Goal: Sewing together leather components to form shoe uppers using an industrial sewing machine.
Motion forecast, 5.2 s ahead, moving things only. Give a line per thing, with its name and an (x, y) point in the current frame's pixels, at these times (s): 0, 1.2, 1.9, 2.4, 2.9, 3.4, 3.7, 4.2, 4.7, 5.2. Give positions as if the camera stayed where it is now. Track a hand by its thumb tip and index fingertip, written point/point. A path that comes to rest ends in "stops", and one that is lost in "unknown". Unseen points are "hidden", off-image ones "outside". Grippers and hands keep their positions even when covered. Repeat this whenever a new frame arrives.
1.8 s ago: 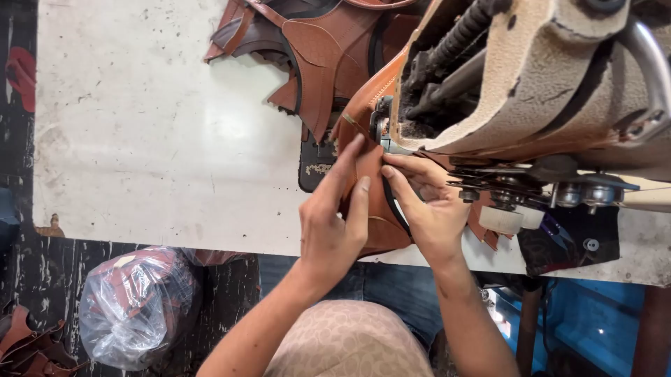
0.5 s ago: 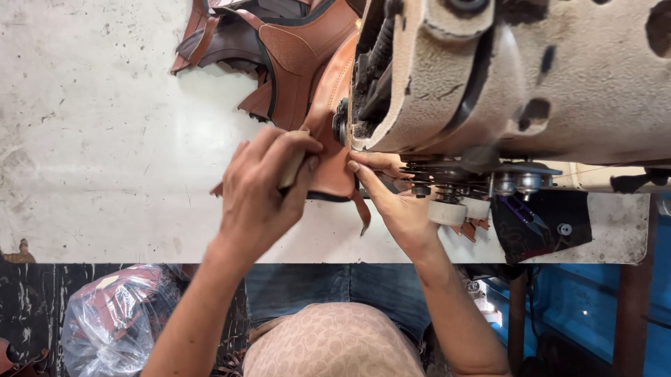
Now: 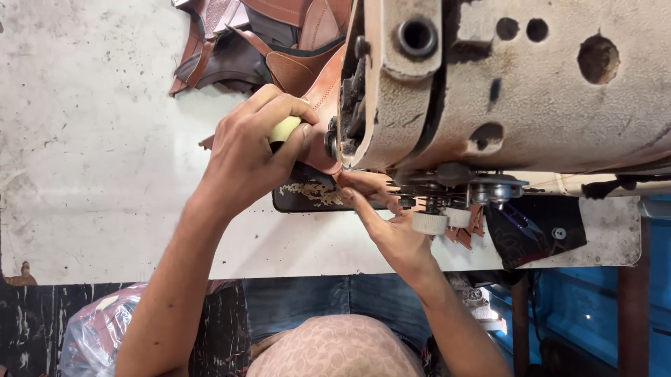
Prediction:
brown leather shoe upper: (318, 141) (298, 170) (310, 124) (310, 133) (310, 133) (310, 133) (310, 133) (310, 133) (310, 133) hidden
brown leather shoe upper: hidden hidden hidden (453, 240) (373, 216) (372, 231) (360, 253) (330, 252) (315, 211) (322, 206)
left hand: (309, 129)/(308, 119) (321, 206)/(304, 183) (313, 204)/(292, 159) (306, 203)/(290, 176) (381, 258)/(371, 228) (375, 245)/(361, 217) (356, 259)/(348, 240) (316, 222)/(301, 187) (335, 234)/(315, 240) (306, 216)/(307, 195)
right hand: (349, 195)/(345, 175) (346, 189)/(340, 176) (396, 188)/(371, 177) (434, 195)/(437, 190) (366, 254)/(383, 235) (384, 245)/(395, 222) (380, 258)/(379, 255) (339, 210)/(339, 191) (343, 202)/(339, 190) (350, 198)/(344, 187)

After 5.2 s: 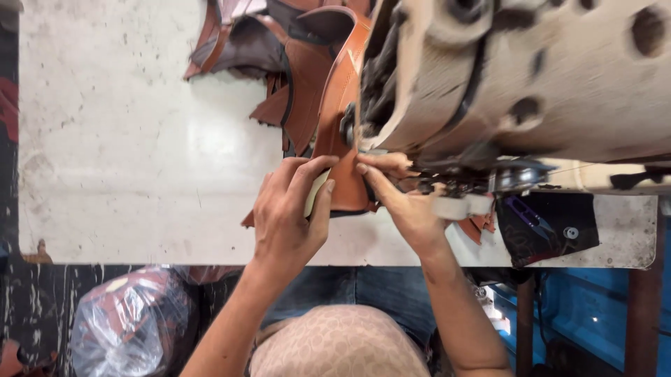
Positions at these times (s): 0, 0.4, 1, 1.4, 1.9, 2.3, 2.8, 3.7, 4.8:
brown leather shoe upper: (343, 173) (343, 137) (336, 88) (319, 132) (322, 139) (323, 121) (333, 89) (336, 84) hidden
brown leather shoe upper: hidden hidden hidden hidden hidden hidden hidden (350, 218) (339, 180)
left hand: (326, 184)/(329, 160) (331, 122)/(339, 105) (323, 106)/(321, 93) (328, 162)/(327, 148) (340, 170)/(314, 134) (347, 210)/(306, 167) (329, 173)/(314, 120) (337, 191)/(319, 151) (318, 186)/(322, 171)
right hand: (369, 171)/(364, 160) (372, 167)/(365, 152) (395, 186)/(388, 160) (389, 170)/(390, 157) (369, 171)/(363, 158) (368, 174)/(362, 158) (480, 194)/(486, 172) (371, 185)/(374, 164) (366, 175)/(360, 163)

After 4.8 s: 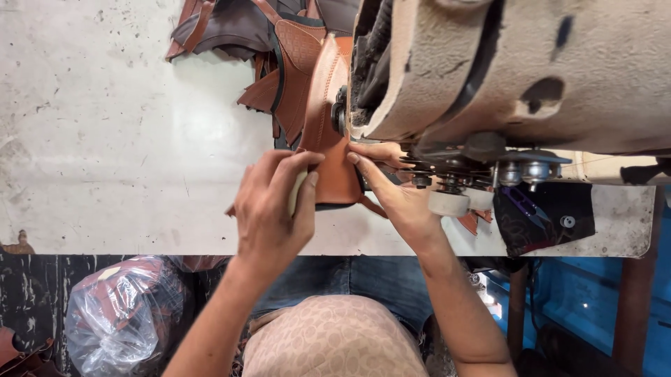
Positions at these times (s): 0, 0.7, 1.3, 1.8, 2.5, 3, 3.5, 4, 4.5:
brown leather shoe upper: (331, 168) (331, 103) (301, 138) (308, 137) (322, 97) (325, 83) stops
brown leather shoe upper: hidden hidden hidden hidden hidden hidden (422, 213) (361, 212) (353, 197)
left hand: (309, 174)/(313, 157) (310, 90)/(316, 82) (301, 164)/(303, 156) (328, 176)/(308, 148) (316, 161)/(294, 106) (313, 149)/(297, 108) (389, 233)/(384, 210) (368, 221)/(355, 193) (335, 179)/(323, 134)
right hand: (360, 161)/(353, 148) (359, 167)/(350, 147) (383, 157)/(380, 144) (358, 160)/(352, 146) (435, 155)/(406, 147) (441, 185)/(442, 162) (425, 185)/(446, 174) (375, 210)/(388, 178) (361, 164)/(359, 145)

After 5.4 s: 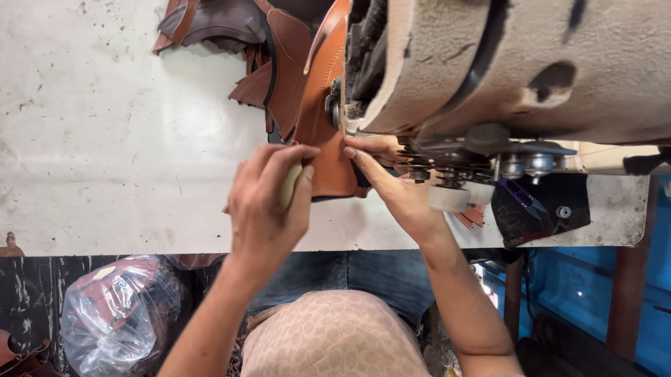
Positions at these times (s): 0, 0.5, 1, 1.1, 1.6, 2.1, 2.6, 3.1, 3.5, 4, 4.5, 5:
brown leather shoe upper: (329, 162) (325, 118) (312, 87) (306, 103) (300, 135) (300, 120) (311, 73) (318, 68) (318, 71) (318, 71) hidden hidden
brown leather shoe upper: hidden hidden hidden hidden hidden hidden hidden (456, 245) (350, 194) (338, 196) (329, 172) (333, 127)
left hand: (306, 169)/(311, 152) (308, 102)/(315, 88) (295, 99)/(295, 87) (298, 121)/(293, 107) (314, 165)/(310, 156) (335, 193)/(280, 146) (315, 161)/(288, 110) (305, 124)/(291, 65) (333, 184)/(309, 142) (321, 157)/(313, 118) (307, 188)/(310, 168) (306, 114)/(315, 97)
right hand: (357, 154)/(350, 140) (353, 158)/(347, 147) (394, 168)/(384, 141) (388, 167)/(389, 138) (348, 160)/(348, 143) (353, 161)/(348, 143) (396, 171)/(399, 147) (420, 196)/(438, 169) (360, 171)/(365, 151) (352, 156)/(346, 140) (355, 156)/(351, 140) (358, 153)/(350, 143)

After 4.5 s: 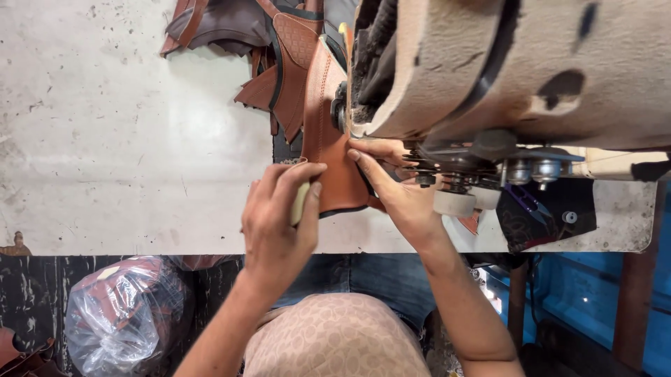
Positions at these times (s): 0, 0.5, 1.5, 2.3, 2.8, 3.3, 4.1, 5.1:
brown leather shoe upper: (335, 173) (341, 129) (296, 127) (319, 110) (326, 74) (317, 63) (317, 63) hidden
brown leather shoe upper: hidden hidden hidden hidden hidden (411, 244) (341, 195) (324, 133)
left hand: (313, 188)/(316, 169) (313, 116)/(323, 100) (311, 165)/(309, 156) (337, 196)/(295, 151) (314, 153)/(295, 96) (373, 217)/(361, 191) (320, 157)/(319, 128) (309, 115)/(316, 104)
right hand: (360, 158)/(357, 143) (363, 155)/(355, 145) (369, 155)/(370, 143) (360, 159)/(354, 144) (429, 182)/(435, 160) (418, 203)/(433, 176) (354, 158)/(349, 141) (357, 156)/(350, 144)

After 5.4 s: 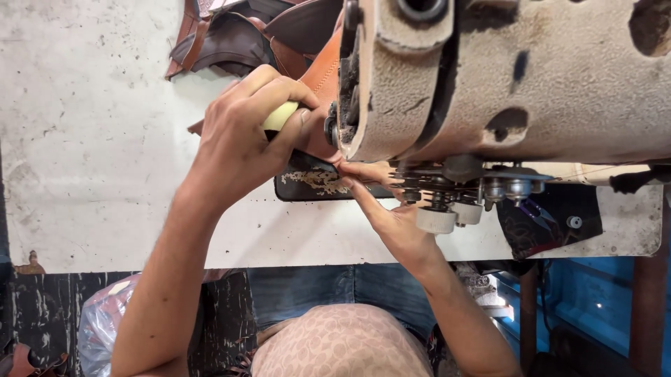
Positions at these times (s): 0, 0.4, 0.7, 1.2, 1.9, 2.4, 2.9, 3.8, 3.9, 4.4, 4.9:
brown leather shoe upper: (318, 131) (280, 116) (284, 153) (296, 151) (310, 85) (307, 66) (338, 83) stops
brown leather shoe upper: hidden hidden hidden hidden hidden hidden hidden (427, 163) (428, 179) (348, 247) (350, 226)
pile of stitched leather uppers: (246, 42) (246, 42) (246, 42) (246, 42) (246, 42) (246, 42) outside (270, 57) stops
left hand: (314, 115)/(308, 105) (287, 149)/(284, 138) (304, 184)/(300, 172) (345, 231)/(296, 176) (311, 182)/(292, 130) (292, 138)/(293, 101) (294, 84)/(291, 40) (285, 145)/(265, 123) (291, 173)/(278, 153) (330, 229)/(311, 193) (327, 182)/(320, 142)
right hand: (347, 185)/(342, 167) (391, 181)/(392, 161) (366, 170)/(364, 158) (352, 177)/(344, 162) (353, 177)/(348, 164) (366, 208)/(364, 201) (418, 145)/(400, 124) (413, 160)/(449, 149) (415, 174)/(457, 159) (368, 209)/(374, 181) (358, 178)/(355, 161)

